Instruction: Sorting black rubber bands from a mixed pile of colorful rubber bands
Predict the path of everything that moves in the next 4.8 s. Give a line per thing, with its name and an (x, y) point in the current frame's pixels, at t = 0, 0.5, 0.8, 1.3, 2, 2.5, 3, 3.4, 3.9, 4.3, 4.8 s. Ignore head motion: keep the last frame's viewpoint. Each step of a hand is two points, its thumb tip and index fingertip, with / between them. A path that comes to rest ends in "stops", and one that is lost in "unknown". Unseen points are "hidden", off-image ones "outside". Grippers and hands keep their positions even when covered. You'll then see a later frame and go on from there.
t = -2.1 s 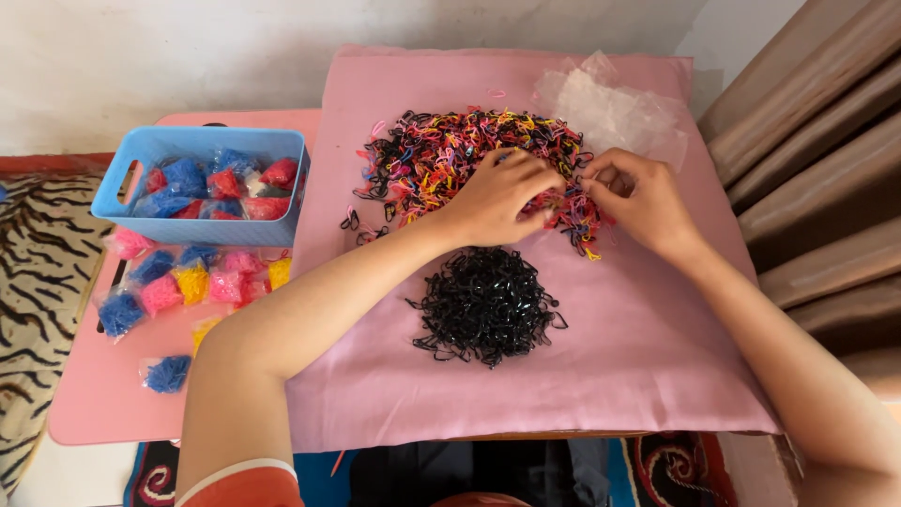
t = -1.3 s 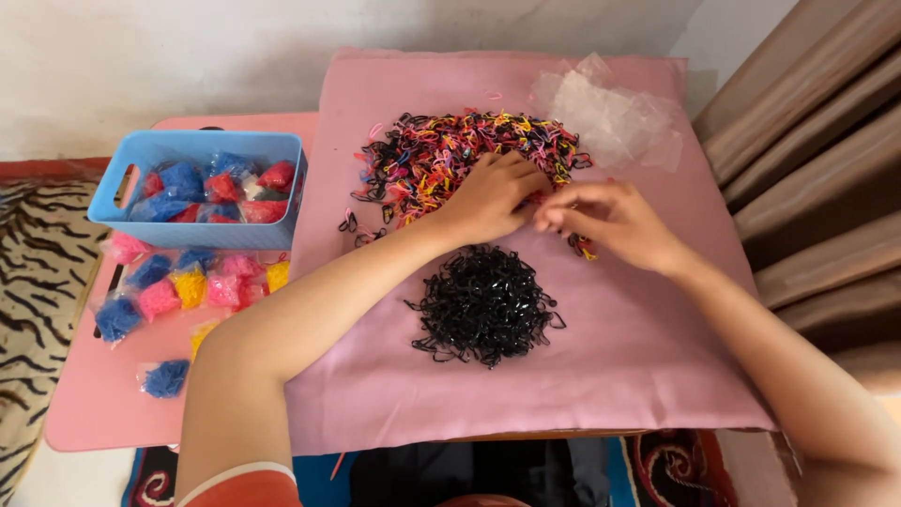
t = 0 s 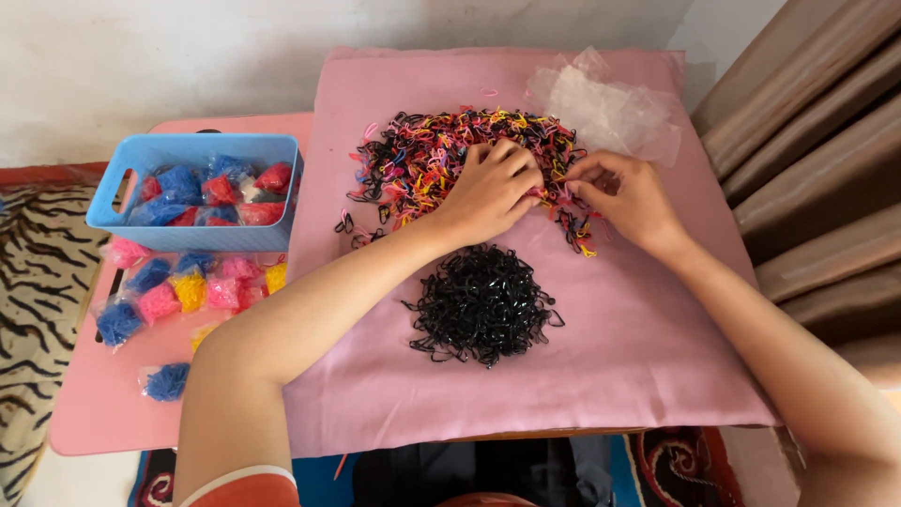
left hand: (537, 202)/(533, 191) (534, 189)/(528, 187) (533, 191)/(528, 188) (536, 188)/(529, 184) (539, 188)/(536, 182) (536, 192)/(544, 170) (539, 199)/(535, 194) (536, 197)/(535, 191) (526, 192)/(547, 170) (550, 227)/(548, 196) (536, 203)/(544, 182)
right hand: (570, 190)/(566, 180) (570, 217)/(577, 211) (571, 220)/(574, 214) (572, 193)/(568, 184) (556, 202)/(555, 184) (572, 185)/(572, 178) (569, 187)/(568, 178) (573, 181)/(577, 165) (562, 198)/(559, 188) (565, 213)/(560, 202) (560, 218)/(569, 207)

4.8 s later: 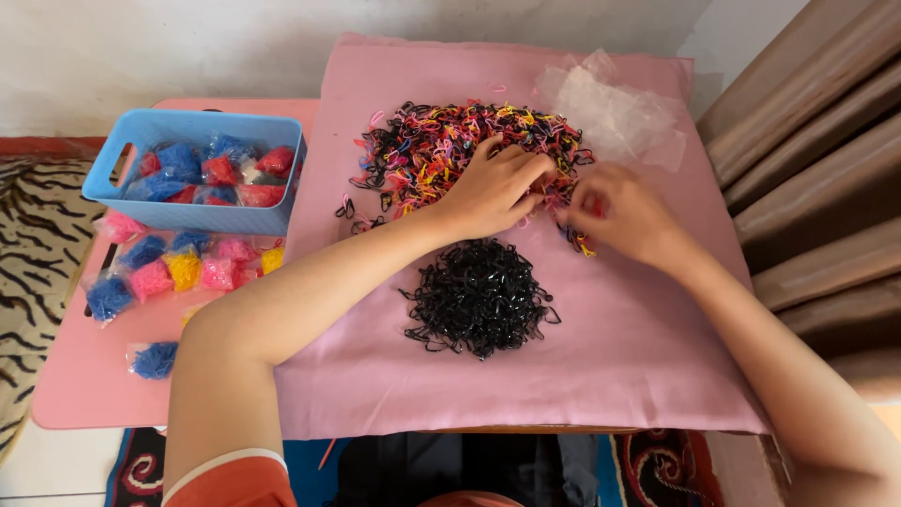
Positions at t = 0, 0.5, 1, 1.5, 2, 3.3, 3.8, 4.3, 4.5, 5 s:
left hand: (538, 199)/(549, 177) (543, 205)/(547, 193) (542, 203)/(554, 184) (543, 208)/(549, 198) (550, 205)/(551, 191) (546, 218)/(556, 192) (540, 211)/(544, 202) (537, 209)/(549, 181) (544, 215)/(559, 183) (545, 207)/(540, 201)
right hand: (562, 216)/(572, 205) (583, 201)/(579, 187) (570, 193)/(567, 184) (561, 189)/(561, 184) (567, 189)/(564, 184) (572, 204)/(568, 194) (574, 192)/(574, 182) (562, 201)/(553, 194) (577, 209)/(570, 179) (578, 197)/(579, 184)

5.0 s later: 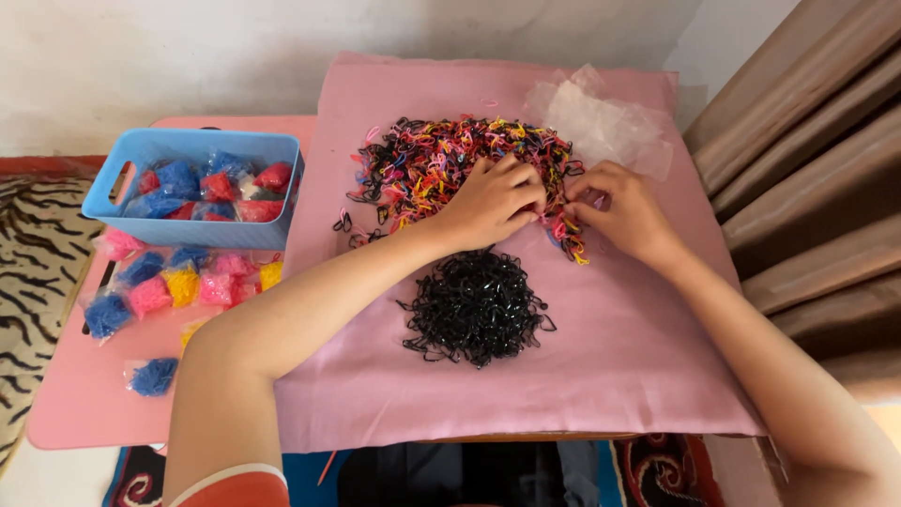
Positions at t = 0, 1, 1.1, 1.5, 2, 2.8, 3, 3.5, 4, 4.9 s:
left hand: (537, 218)/(533, 211) (535, 207)/(532, 203) (535, 208)/(533, 203) (535, 207)/(531, 201) (534, 219)/(541, 201) (545, 231)/(549, 209) (542, 224)/(542, 214) (551, 211)/(548, 205) (537, 203)/(539, 198) (539, 240)/(551, 226)
right hand: (569, 207)/(570, 195) (555, 215)/(555, 198) (551, 213)/(551, 199) (566, 203)/(564, 193) (562, 205)/(561, 194) (565, 220)/(558, 210) (568, 212)/(564, 199) (556, 220)/(557, 208) (556, 229)/(552, 216) (531, 282)/(526, 277)

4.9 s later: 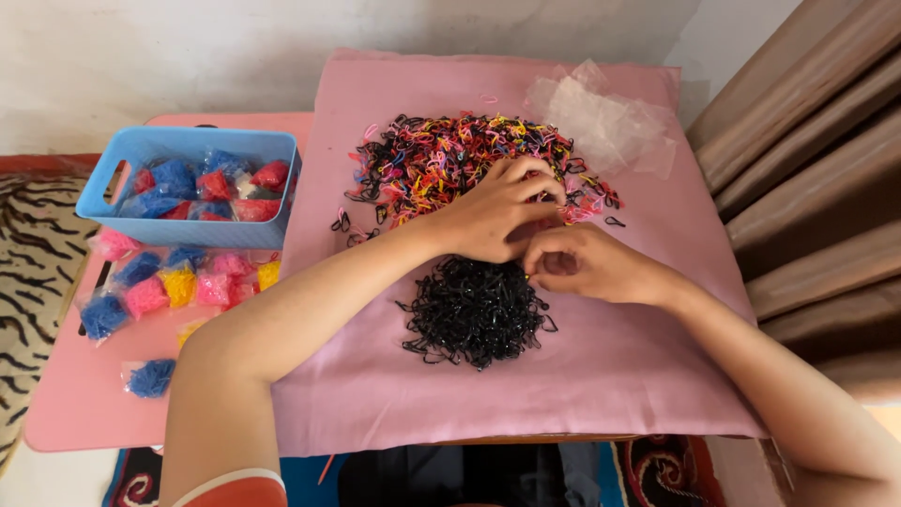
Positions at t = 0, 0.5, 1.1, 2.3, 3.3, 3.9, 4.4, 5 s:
left hand: (542, 239)/(554, 225) (544, 246)/(557, 227) (546, 235)/(555, 218) (550, 213)/(548, 211) (551, 216)/(546, 210) (549, 209)/(548, 205) (551, 214)/(550, 211) (551, 205)/(552, 202)
right hand: (533, 282)/(528, 277) (538, 275)/(518, 286) (580, 238)/(579, 230) (585, 209)/(581, 202) (586, 226)/(589, 217) (593, 198)/(595, 188) (572, 196)/(568, 191) (570, 206)/(567, 198)

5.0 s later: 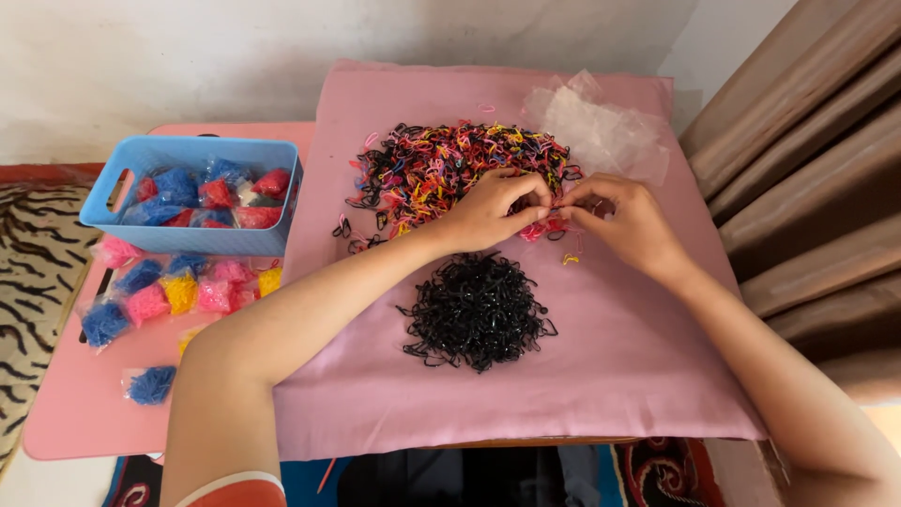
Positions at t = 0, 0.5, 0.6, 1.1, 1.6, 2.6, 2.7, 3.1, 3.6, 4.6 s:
black rubber band: hidden hidden hidden hidden hidden hidden hidden (552, 248) (527, 375) (527, 375)
left hand: (548, 211)/(548, 208) (546, 207)/(543, 203) (544, 205)/(542, 204) (551, 221)/(547, 215) (547, 211)/(547, 213) (548, 211)/(545, 210) (548, 208)/(546, 209) (544, 212)/(542, 206) (536, 235)/(546, 218) (545, 223)/(550, 205)
right hand: (565, 212)/(563, 204) (575, 207)/(569, 198) (575, 206)/(571, 197) (568, 212)/(563, 207) (576, 209)/(571, 203) (570, 212)/(566, 207) (572, 214)/(570, 207) (556, 249)/(543, 244) (565, 239)/(566, 232) (564, 315)/(545, 312)

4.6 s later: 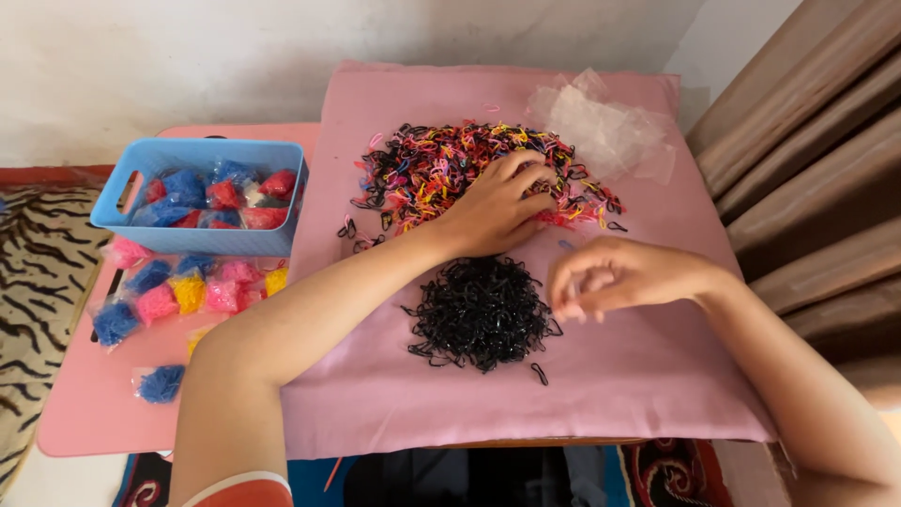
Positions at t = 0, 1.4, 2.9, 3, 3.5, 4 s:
left hand: (549, 222)/(554, 204) (526, 214)/(548, 219) (539, 215)/(542, 216) (539, 215)/(543, 217) (540, 221)/(550, 195) (539, 215)/(553, 183)
right hand: (567, 314)/(548, 312) (557, 309)/(541, 306) (556, 172)/(539, 127) (555, 163)/(522, 135) (561, 200)/(550, 178) (576, 196)/(569, 188)

